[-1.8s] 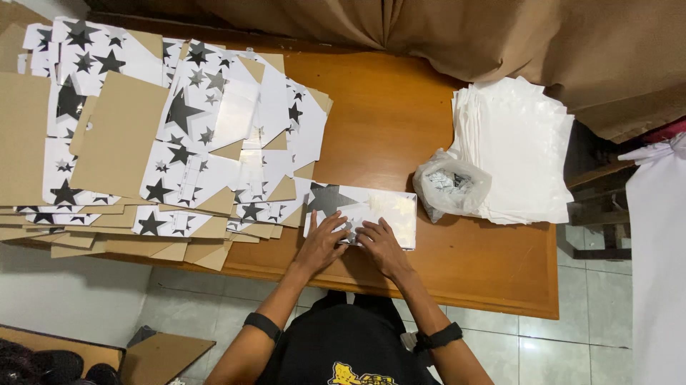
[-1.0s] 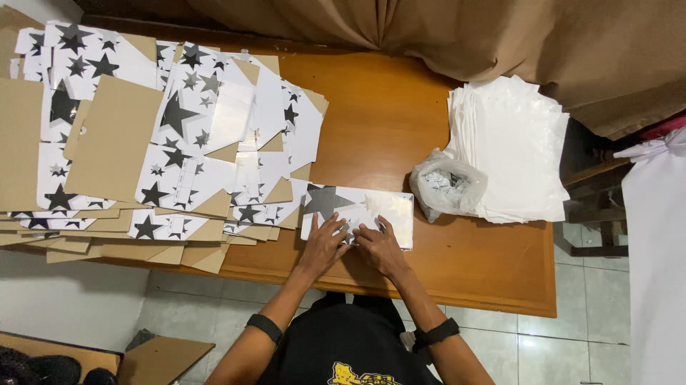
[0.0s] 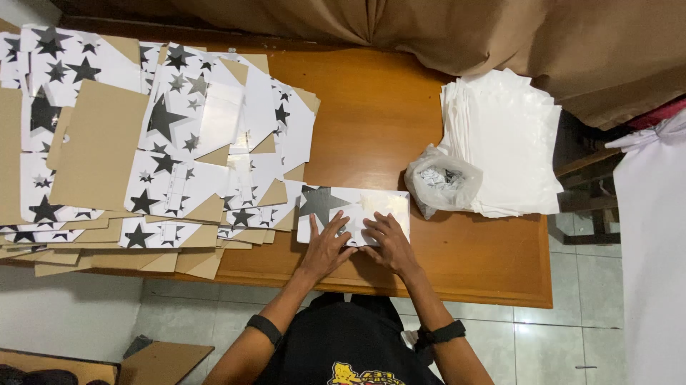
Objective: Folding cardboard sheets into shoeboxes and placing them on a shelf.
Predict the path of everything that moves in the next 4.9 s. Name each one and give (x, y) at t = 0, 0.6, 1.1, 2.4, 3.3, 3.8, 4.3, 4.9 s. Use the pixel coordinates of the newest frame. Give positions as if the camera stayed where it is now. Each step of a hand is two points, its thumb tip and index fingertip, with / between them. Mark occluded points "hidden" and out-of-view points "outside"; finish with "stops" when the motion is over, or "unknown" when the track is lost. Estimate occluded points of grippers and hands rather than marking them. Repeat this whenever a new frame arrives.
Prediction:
star-patterned shoebox: (354, 217) (350, 216) (354, 214) (358, 197) (300, 170) (25, 173) hidden hidden
left hand: (355, 251)/(348, 239) (352, 250)/(355, 234) (341, 245)/(357, 236) (356, 246)/(330, 210) (330, 253)/(278, 234) (153, 299)/(12, 310) unknown
right hand: (363, 249)/(365, 234) (362, 250)/(360, 232) (360, 248)/(363, 227) (375, 236)/(392, 204) (361, 223)/(364, 174) (214, 232)/(186, 164) outside unknown

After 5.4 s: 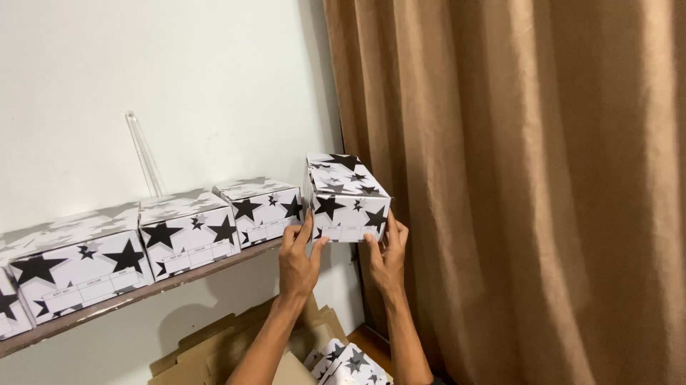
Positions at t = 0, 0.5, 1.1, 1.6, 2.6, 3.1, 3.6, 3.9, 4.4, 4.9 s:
star-patterned shoebox: (347, 199) (324, 175) (320, 174) (320, 181) hidden hidden hidden hidden hidden hidden
left hand: (326, 241)/(311, 213) (318, 213)/(311, 192) (324, 231)/(323, 208) (316, 251)/(314, 220) outside outside outside outside outside outside
right hand: (368, 235)/(387, 209) (347, 199)/(363, 184) (325, 233)/(332, 208) (325, 251)/(328, 214) outside outside outside outside outside outside

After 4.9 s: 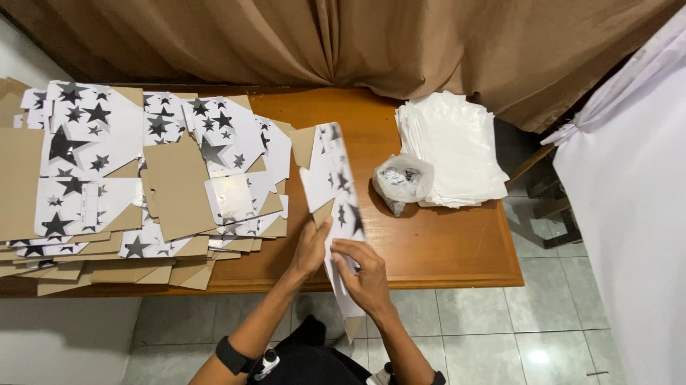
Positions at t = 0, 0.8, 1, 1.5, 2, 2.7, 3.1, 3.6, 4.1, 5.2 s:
star-patterned foldable cardboard box sheet: (332, 214) (332, 187) (326, 189) (324, 193) (320, 194) (327, 191) (327, 193) (329, 195) (328, 200) (326, 201)
left hand: (333, 220)/(334, 232) (298, 176)/(308, 175) (299, 188)/(305, 181) (306, 191)/(299, 179) (323, 234)/(296, 190) (330, 227)/(313, 197) (332, 234)/(309, 194) (319, 234)/(308, 188) (327, 247)/(318, 201) (328, 208)/(308, 176)
right hand: (335, 258)/(334, 244) (376, 180)/(378, 172) (366, 171)/(370, 166) (351, 180)/(355, 177) (336, 183)/(346, 159) (321, 181)/(347, 154) (320, 188)/(339, 165) (325, 189)/(346, 161) (330, 194)/(357, 150) (344, 202)/(352, 183)

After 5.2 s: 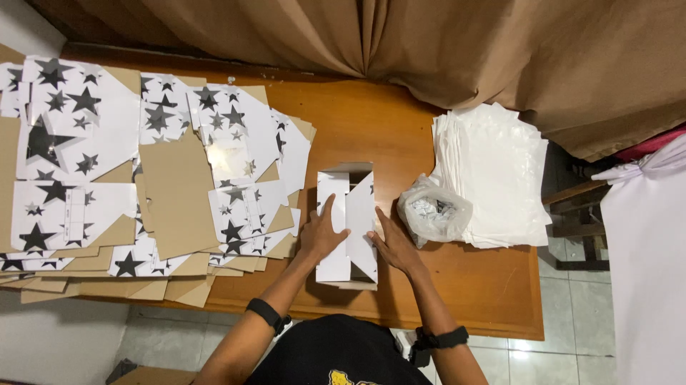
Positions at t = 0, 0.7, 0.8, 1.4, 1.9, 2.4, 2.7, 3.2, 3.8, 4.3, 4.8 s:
star-patterned foldable cardboard box sheet: (346, 226) (347, 227) (346, 227) (350, 226) (343, 228) (344, 234) (342, 237) (343, 240) (343, 244) stops
left hand: (349, 233)/(329, 193) (347, 236)/(330, 193) (346, 236)/(330, 193) (350, 239)/(335, 194) (345, 237)/(330, 195) (346, 241)/(334, 198) (344, 243)/(332, 200) (344, 244)/(335, 204) (344, 246)/(335, 207) (347, 250)/(336, 210) (350, 246)/(332, 208)
right hand: (368, 233)/(378, 208) (354, 265)/(361, 244) (355, 266)/(362, 251) (354, 263)/(366, 249) (351, 261)/(362, 245) (373, 197)/(383, 179) (368, 198)/(360, 180) (371, 219)/(355, 206) (366, 222)/(353, 211) (366, 231)/(352, 214) (359, 228)/(380, 202)

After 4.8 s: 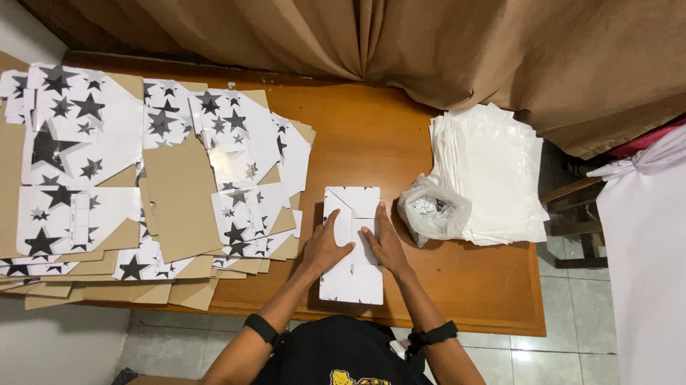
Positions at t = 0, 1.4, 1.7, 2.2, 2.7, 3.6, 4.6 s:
star-patterned foldable cardboard box sheet: (352, 244) (347, 225) (347, 225) (353, 224) (356, 226) (355, 215) (358, 220)
left hand: (354, 247)/(336, 209) (333, 240)/(298, 229) (310, 222)/(285, 202) (316, 213)/(292, 189) (320, 222)/(302, 207) (318, 255)/(303, 242) (319, 253)/(303, 231)
right hand: (363, 229)/(382, 203) (373, 244)/(365, 217) (366, 257)/(360, 226) (368, 251)/(415, 224) (376, 253)/(424, 221) (389, 255)/(414, 233) (380, 265)/(407, 236)

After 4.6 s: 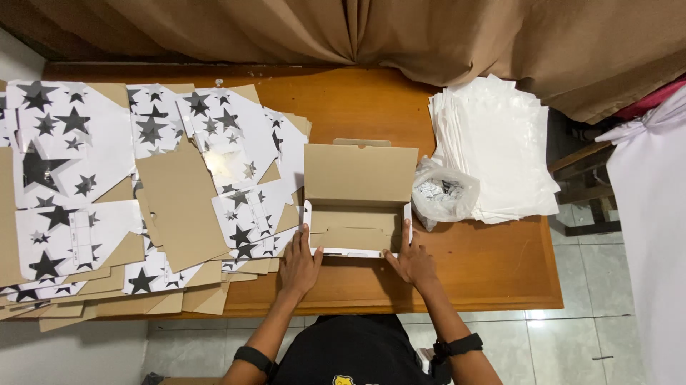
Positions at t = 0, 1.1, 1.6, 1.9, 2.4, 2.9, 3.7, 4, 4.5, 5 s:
star-patterned foldable cardboard box sheet: (358, 209) (373, 199) stops
white tissue paper sheet: hidden (485, 158) (485, 158) (485, 158) (494, 159) (519, 172) (379, 229) (376, 232) (444, 225) (522, 227)
white tissue paper sheet: hidden hidden hidden hidden hidden (552, 166) (384, 229) (379, 233) (434, 239) (497, 235)
left hand: (322, 246)/(303, 225) (470, 237)/(458, 207) (516, 220)/(503, 203) (496, 224)/(493, 206) (492, 217)/(494, 212) (539, 212)/(512, 190) (337, 217)/(332, 216) (339, 219)/(335, 210) (423, 224)/(424, 217) (509, 228)/(512, 224)
right hand: (385, 252)/(409, 220) (483, 250)/(511, 225) (517, 222)/(525, 201) (507, 227)/(501, 203) (515, 214)/(508, 209) (552, 208)/(541, 196) (424, 230)/(429, 212) (417, 238)/(445, 222) (489, 229)/(485, 214) (597, 197)/(599, 199)

